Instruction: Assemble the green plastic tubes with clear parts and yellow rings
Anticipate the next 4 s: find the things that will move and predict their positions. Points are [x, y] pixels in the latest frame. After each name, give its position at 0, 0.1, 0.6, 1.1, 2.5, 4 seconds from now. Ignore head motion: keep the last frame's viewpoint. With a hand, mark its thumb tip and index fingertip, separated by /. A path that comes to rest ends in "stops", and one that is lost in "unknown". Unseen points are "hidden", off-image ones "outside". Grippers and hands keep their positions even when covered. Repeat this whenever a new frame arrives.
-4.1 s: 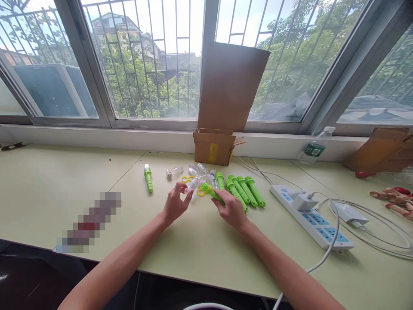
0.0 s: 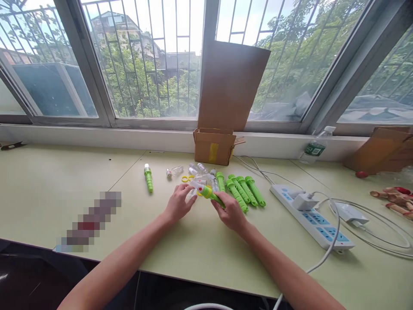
clear plastic part with red dot: [199, 188] [198, 189] [198, 188] [197, 187] [194, 197] [195, 197]
clear plastic part: [191, 195] [192, 192] [185, 184] [174, 182] [183, 192] [184, 193]
left hand: [195, 197]/[196, 191] [195, 202]/[197, 196] [188, 188]/[188, 180] [175, 182]/[174, 177] [190, 189]/[187, 195] [191, 189]/[188, 194]
right hand: [214, 202]/[211, 197] [213, 202]/[211, 197] [213, 202]/[211, 197] [214, 202]/[211, 197] [209, 209]/[210, 203] [210, 208]/[207, 205]

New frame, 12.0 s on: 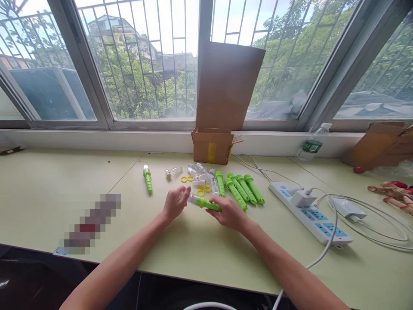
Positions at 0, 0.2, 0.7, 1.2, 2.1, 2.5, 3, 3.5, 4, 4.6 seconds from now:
green plastic tube: [209, 205] [209, 204] [209, 209] [207, 209] [207, 207] [207, 209] [207, 208] [207, 207] [205, 212] [212, 218]
clear plastic part with red dot: [193, 200] [192, 199] [194, 205] [192, 205] [191, 205] [191, 206] [191, 205] [191, 204] [190, 208] [195, 213]
left hand: [190, 190]/[187, 201] [190, 190]/[187, 200] [193, 193]/[191, 195] [192, 192]/[191, 195] [190, 191]/[191, 198] [190, 191]/[190, 198] [189, 190]/[189, 197] [187, 188]/[188, 196] [188, 190]/[188, 198] [197, 204]/[194, 207]
right hand: [209, 211]/[209, 207] [208, 210]/[208, 206] [208, 215]/[211, 213] [207, 214]/[208, 211] [206, 212]/[209, 211] [206, 213]/[210, 214] [207, 212]/[206, 206] [207, 212]/[206, 209] [203, 215]/[211, 223] [210, 214]/[211, 226]

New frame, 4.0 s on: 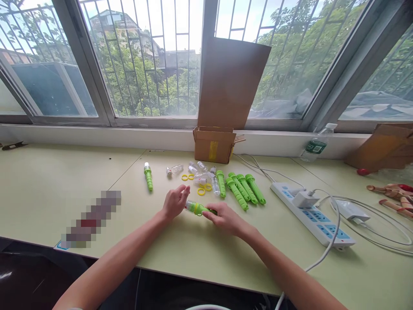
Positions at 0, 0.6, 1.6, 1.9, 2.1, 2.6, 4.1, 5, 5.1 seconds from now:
green plastic tube: [205, 211] [213, 217] [208, 208] [209, 211] [208, 211] [207, 207] [211, 208] stops
left hand: [189, 189]/[189, 197] [197, 202]/[194, 205] [185, 202]/[188, 203] [185, 201]/[188, 204] [186, 202]/[188, 204] [185, 203]/[186, 204] [186, 208]/[189, 208] stops
right hand: [203, 213]/[211, 221] [210, 213]/[211, 224] [212, 212]/[213, 212] [213, 217]/[214, 219] [212, 217]/[214, 220] [213, 210]/[215, 210] [217, 211]/[219, 212] stops

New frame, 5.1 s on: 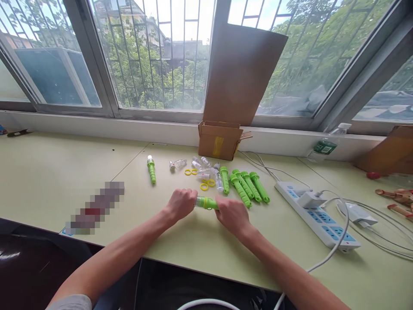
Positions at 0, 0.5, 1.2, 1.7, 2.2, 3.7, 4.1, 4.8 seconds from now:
green plastic tube: [214, 205] [212, 200] [213, 206] [210, 197] [213, 204] [214, 206] [212, 204] [212, 200]
right hand: [219, 207]/[220, 209] [216, 200]/[218, 200] [220, 209]/[222, 211] [218, 195]/[216, 193] [220, 204]/[222, 207] [221, 205]/[222, 207] [219, 204]/[220, 207] [219, 195]/[220, 197]

